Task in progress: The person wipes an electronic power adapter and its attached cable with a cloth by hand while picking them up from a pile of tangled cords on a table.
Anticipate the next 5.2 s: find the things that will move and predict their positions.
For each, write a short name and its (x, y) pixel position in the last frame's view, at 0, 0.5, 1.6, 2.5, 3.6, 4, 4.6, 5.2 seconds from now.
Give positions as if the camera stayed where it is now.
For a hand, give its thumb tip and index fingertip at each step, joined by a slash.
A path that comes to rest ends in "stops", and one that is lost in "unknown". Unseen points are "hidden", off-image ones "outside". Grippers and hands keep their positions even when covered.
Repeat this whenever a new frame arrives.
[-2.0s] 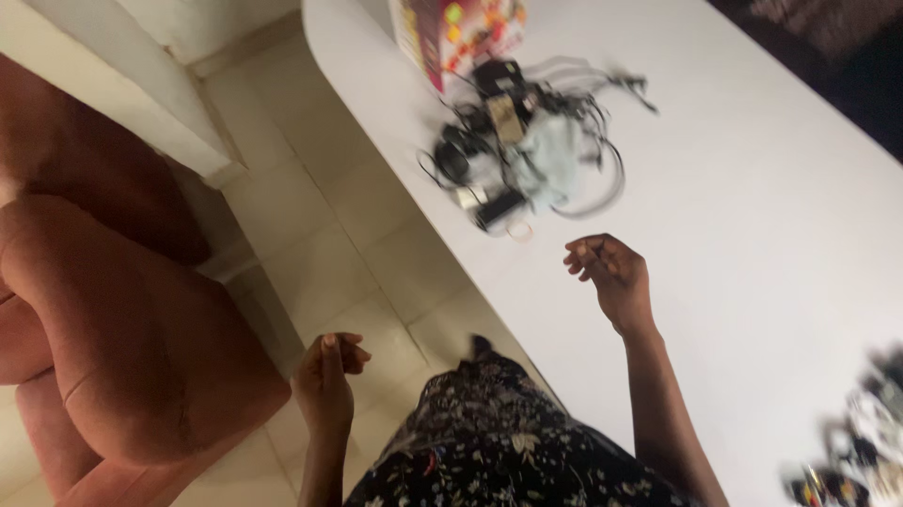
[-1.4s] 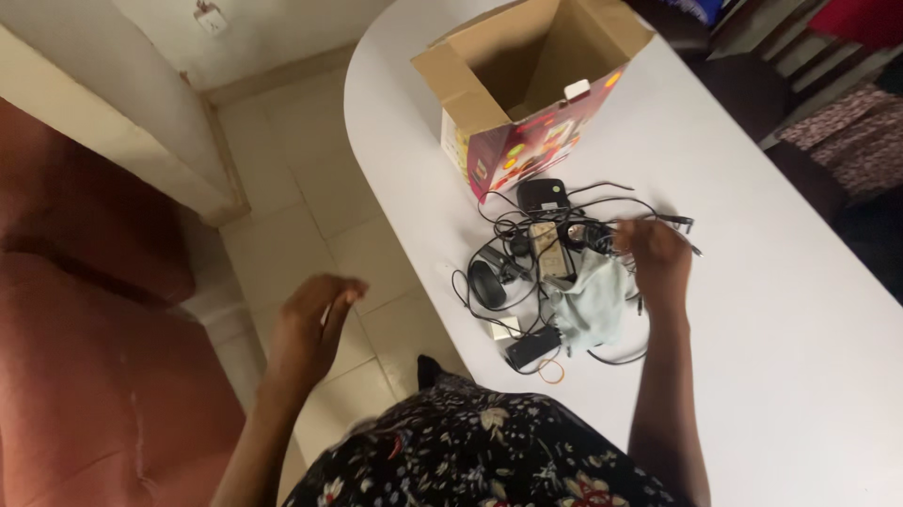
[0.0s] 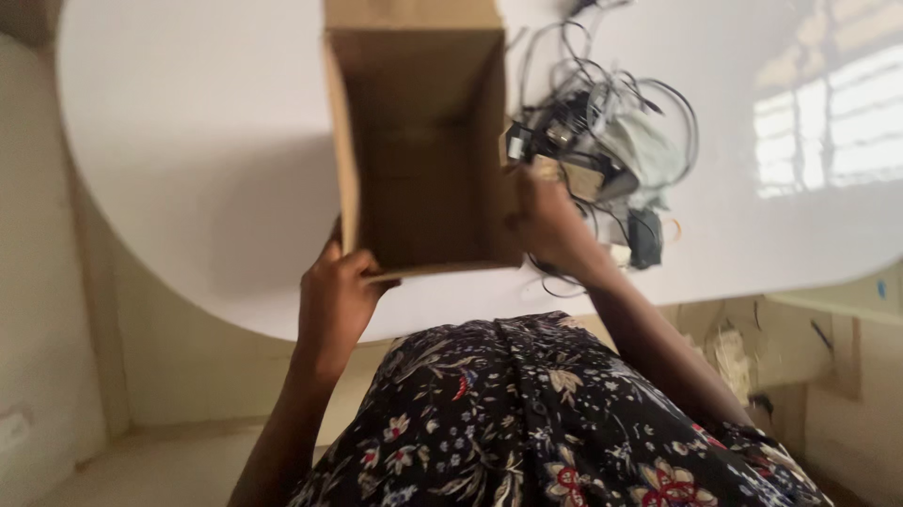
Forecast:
red cardboard blender box: (423, 148) (352, 150) (153, 232) stops
light grey cloth: (638, 148) (638, 148) (638, 148) (582, 172) (561, 226) stops
tangled pile of cords and chargers: (578, 141) (578, 141) (578, 141) (578, 141) (578, 141) (388, 182) (472, 209) (477, 180)
black square device with green sticker: (522, 141) (522, 141) (522, 141) (522, 141) (334, 143) (353, 144) (433, 170) (419, 173)
small black power brick: (645, 237) (645, 237) (645, 237) (645, 237) (456, 260) (489, 245) (543, 246) (553, 265)
left hand: (398, 278)/(375, 273) (377, 276)/(364, 232) (499, 288)/(511, 281) (377, 244)/(377, 234) (378, 171)/(321, 130) (399, 179)/(367, 146) (466, 211)/(447, 176) (382, 286)/(347, 266)
right hand: (513, 208)/(517, 174) (547, 241)/(533, 221) (542, 264)/(528, 229) (598, 165)/(607, 140) (473, 286)/(462, 236) (493, 276)/(480, 240) (530, 279)/(529, 240) (460, 152)/(454, 108)

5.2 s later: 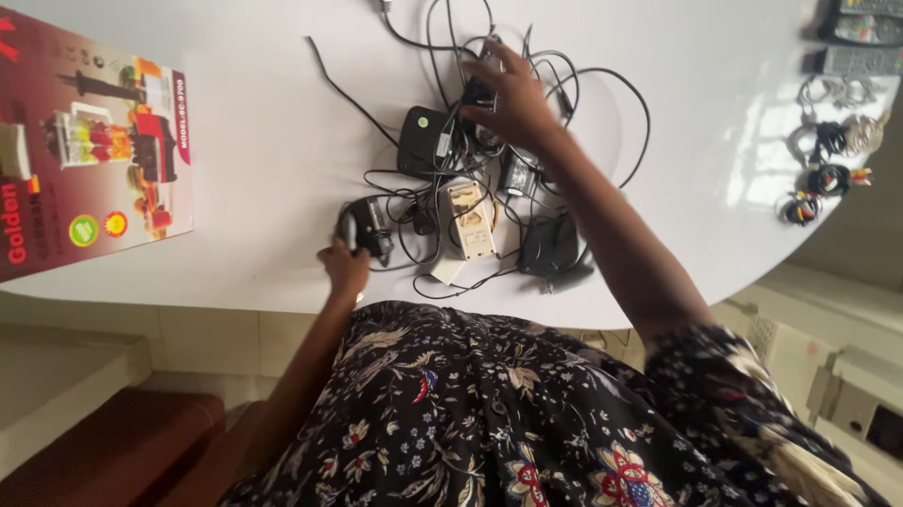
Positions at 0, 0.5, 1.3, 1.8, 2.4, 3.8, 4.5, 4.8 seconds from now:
light grey cloth: (581, 256) (581, 256) (606, 210) (585, 220) (395, 292) stops
black power adapter with cable: (371, 225) (424, 202) (442, 225) (442, 225) (442, 225) (442, 225) (442, 225) (352, 227)
tangled pile of cords and chargers: (487, 162) (505, 146) (520, 178) (283, 273) stops
black square device with green sticker: (425, 141) (425, 141) (452, 148) (207, 250) stops
black computer mouse: (347, 230) (401, 197) (147, 393) stops
left hand: (365, 249)/(329, 224) (416, 224)/(397, 183) (448, 177)/(425, 120) (376, 243)/(365, 207) outside outside (288, 337)/(306, 331) (335, 269)/(345, 248)
right hand: (464, 116)/(463, 66) (497, 114)/(481, 104) (580, 230)/(611, 194) (574, 232)/(586, 183) (396, 164)/(396, 108) (546, 277)/(544, 245) (460, 327)/(452, 300) (443, 319)/(434, 295)

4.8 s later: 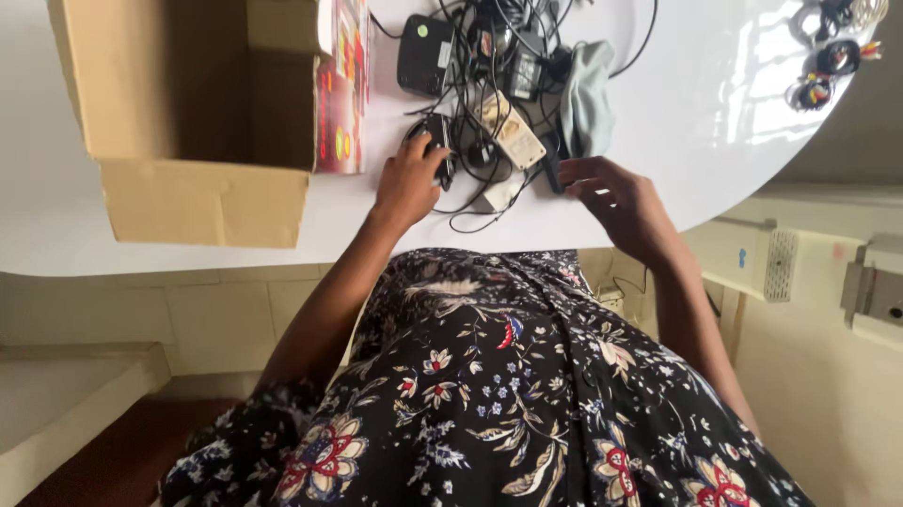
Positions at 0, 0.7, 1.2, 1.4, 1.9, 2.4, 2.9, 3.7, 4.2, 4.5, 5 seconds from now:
black power adapter with cable: (439, 145) (424, 179) (527, 162) (560, 186) (641, 236) outside (717, 62) (857, 53) (688, 144) (687, 133) (792, 79)
left hand: (436, 177)/(446, 155) (437, 195)/(415, 161) (516, 167)/(515, 157) (548, 196)/(542, 130) (507, 249)/(519, 220) (330, 181)/(312, 193) (643, 151)/(628, 138) (489, 84)/(490, 51) (641, 149)/(666, 125) (649, 158)/(621, 3) (586, 25)/(587, 16)
right hand: (577, 190)/(566, 168) (523, 172)/(507, 153) (533, 189)/(537, 152) (559, 206)/(569, 183) (654, 264)/(648, 234) (884, 257)/outside (718, 119)/(723, 64) (822, 101)/(819, 61) (672, 181)/(687, 111) (678, 128)/(693, 87) (780, 66)/(802, 27)

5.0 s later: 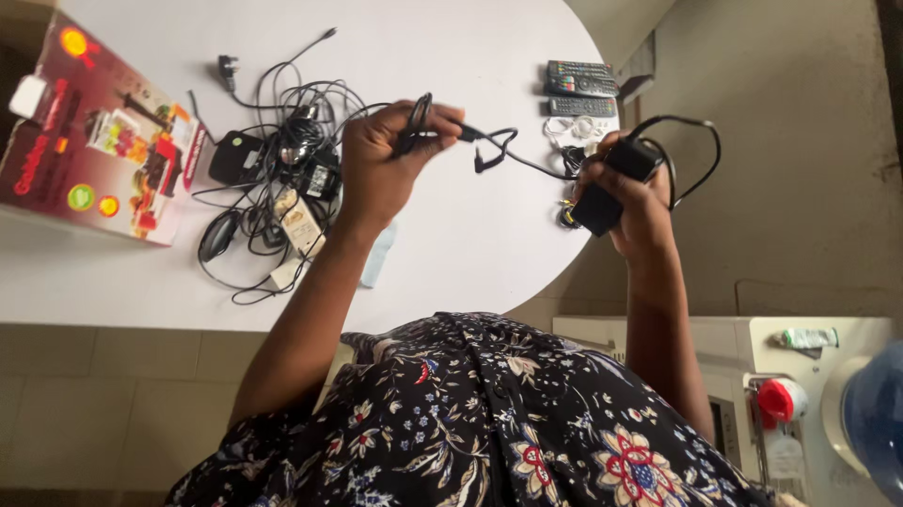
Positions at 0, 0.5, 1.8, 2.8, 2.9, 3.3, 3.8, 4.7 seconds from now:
black power adapter with cable: (615, 186) (532, 249) (560, 259) (564, 193) (594, 191) (612, 163) (516, 190) (561, 192)
left hand: (455, 133)/(453, 127) (390, 128)/(379, 83) (548, 177)/(542, 181) (396, 65)/(409, 69) (371, 39)/(384, 43) (382, 41)/(401, 53) (414, 169)/(426, 174) (490, 155)/(488, 131)
right hand: (596, 173)/(605, 148) (513, 234)/(514, 226) (563, 227)/(568, 218) (541, 195)/(547, 157) (570, 191)/(581, 151) (593, 159)/(603, 132) (503, 211)/(498, 186) (560, 174)/(547, 164)

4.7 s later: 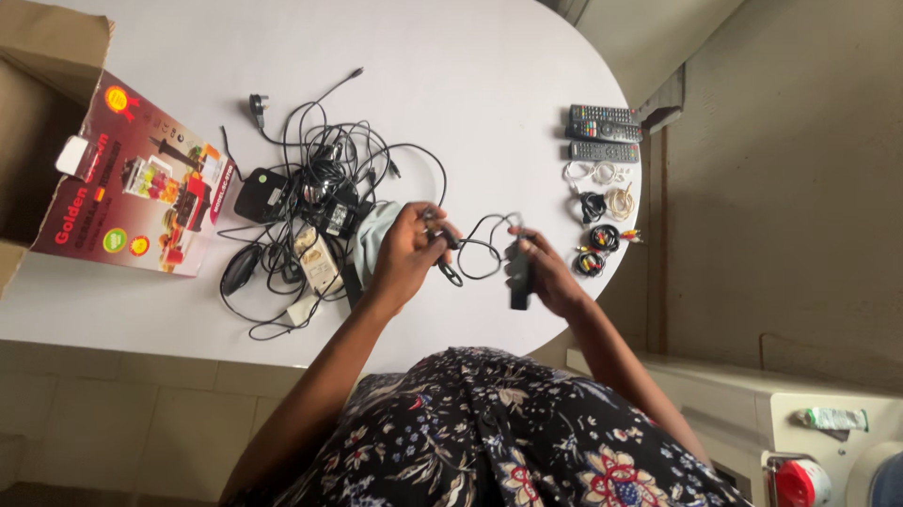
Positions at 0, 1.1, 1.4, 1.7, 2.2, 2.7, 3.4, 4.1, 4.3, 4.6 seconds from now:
black power adapter with cable: (521, 273) (528, 259) (523, 257) (521, 253) (530, 254) (619, 255) (511, 270) (505, 283) (531, 262) (563, 292)
left hand: (444, 242)/(442, 220) (454, 264)/(493, 228) (453, 261)/(485, 234) (451, 248)/(482, 222) (438, 222)/(451, 204) (331, 199)/(324, 179) (431, 231)/(421, 211) (436, 270)/(451, 275) (335, 221)/(353, 228) (315, 231)/(336, 189)
right hand: (525, 250)/(515, 237) (504, 223)/(518, 217) (498, 224)/(512, 219) (496, 219)/(512, 215) (507, 226)/(515, 211) (645, 201)/(641, 212) (466, 248)/(472, 243) (473, 266)/(473, 256) (517, 228)/(510, 226) (549, 258)/(555, 241)

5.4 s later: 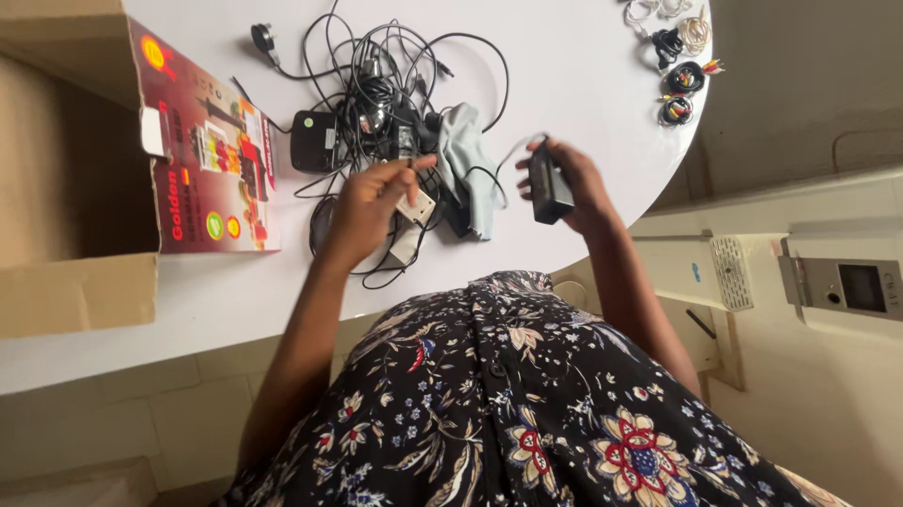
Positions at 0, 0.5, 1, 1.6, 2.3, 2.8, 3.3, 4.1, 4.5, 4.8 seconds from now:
light grey cloth: (468, 169) (468, 169) (450, 165) (481, 151) (418, 126) (357, 182) (558, 105) (464, 208) (420, 208) (504, 163)
black power adapter with cable: (549, 183) (442, 182) (312, 223) (442, 137) (429, 42) (423, 67) (417, 93) (397, 73) (458, 90) (485, 104)
left hand: (410, 174)/(411, 200) (439, 161)/(450, 137) (264, 205)/(315, 189) (411, 97)/(458, 104) (416, 40)/(463, 5) (435, 88)/(455, 38) (363, 45)/(373, 34) (338, 52)/(374, 50) (461, 73)/(475, 48) (519, 121)/(464, 73)
right hand: (556, 143)/(534, 150) (447, 137)/(429, 107) (449, 158)/(468, 137) (520, 167)/(554, 81) (486, 125)/(485, 59) (455, 128)/(444, 40) (626, 68)/(618, 11) (534, 109)/(488, 111) (497, 112)/(487, 65) (558, 30)/(524, 49)

